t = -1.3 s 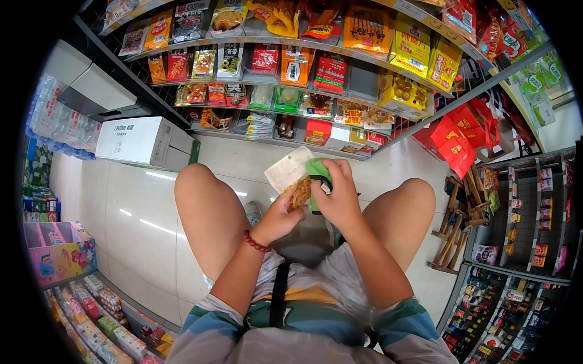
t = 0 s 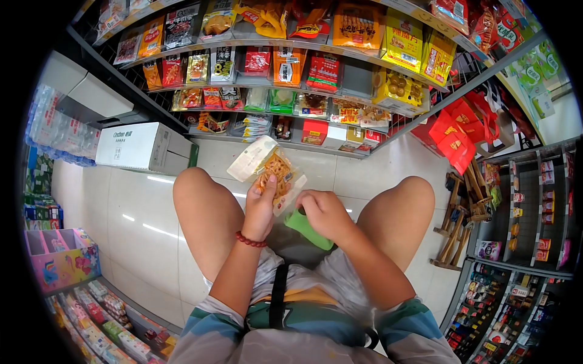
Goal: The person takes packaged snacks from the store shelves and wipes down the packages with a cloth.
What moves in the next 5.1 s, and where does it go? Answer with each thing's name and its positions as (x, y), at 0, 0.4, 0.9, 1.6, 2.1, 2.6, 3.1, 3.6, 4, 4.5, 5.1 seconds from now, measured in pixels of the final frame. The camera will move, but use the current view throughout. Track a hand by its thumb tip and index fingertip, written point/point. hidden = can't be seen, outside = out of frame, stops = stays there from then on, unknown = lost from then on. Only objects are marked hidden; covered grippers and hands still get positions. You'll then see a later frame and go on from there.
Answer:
clear lotus root snack packet with yellow label: (272, 175) (277, 171) (303, 174) (294, 183) (294, 180) (290, 174) (292, 176) (297, 181) (300, 172) (285, 168) (293, 174)
green cloth with black trim: (309, 231) (302, 229) (309, 225) (320, 237) (322, 235) (358, 199) (305, 179) (305, 178) (290, 186) (306, 182) (322, 175)
left hand: (273, 176)/(280, 169) (281, 178)/(288, 174) (289, 188)/(298, 171) (271, 174)/(288, 175) (277, 181)/(292, 183) (275, 179)/(287, 182) (288, 183)/(295, 172) (283, 173)/(306, 172) (271, 173)/(300, 169) (263, 167)/(289, 158) (268, 167)/(293, 160)
right hand: (304, 197)/(300, 203) (289, 203)/(298, 186) (303, 195)/(311, 191) (312, 189)/(307, 200) (312, 185)/(302, 194) (382, 150)/(360, 168) (306, 194)/(308, 176) (303, 199)/(299, 182) (293, 212)/(288, 194) (308, 204)/(307, 188) (324, 182)/(326, 171)

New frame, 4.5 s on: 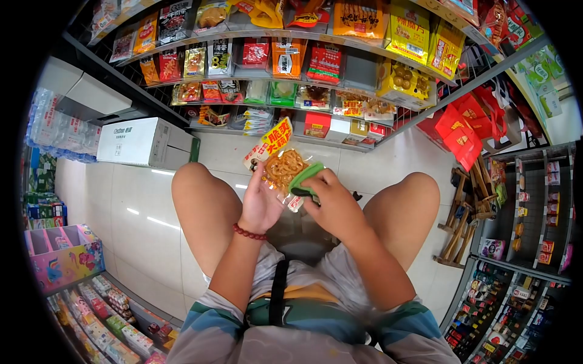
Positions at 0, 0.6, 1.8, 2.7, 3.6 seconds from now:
clear lotus root snack packet with yellow label: (283, 165) (291, 170) (298, 174) (304, 199) (292, 208)
green cloth with black trim: (305, 179) (322, 172) (292, 205) (315, 159) (311, 244)
left hand: (260, 163)/(287, 154) (265, 164)/(292, 156) (274, 169)/(307, 168) (309, 196)/(316, 184) (281, 199)/(298, 192)
right hand: (307, 202)/(306, 186) (323, 179)/(326, 167) (288, 202)/(290, 187) (315, 173)/(317, 156) (311, 209)/(306, 199)

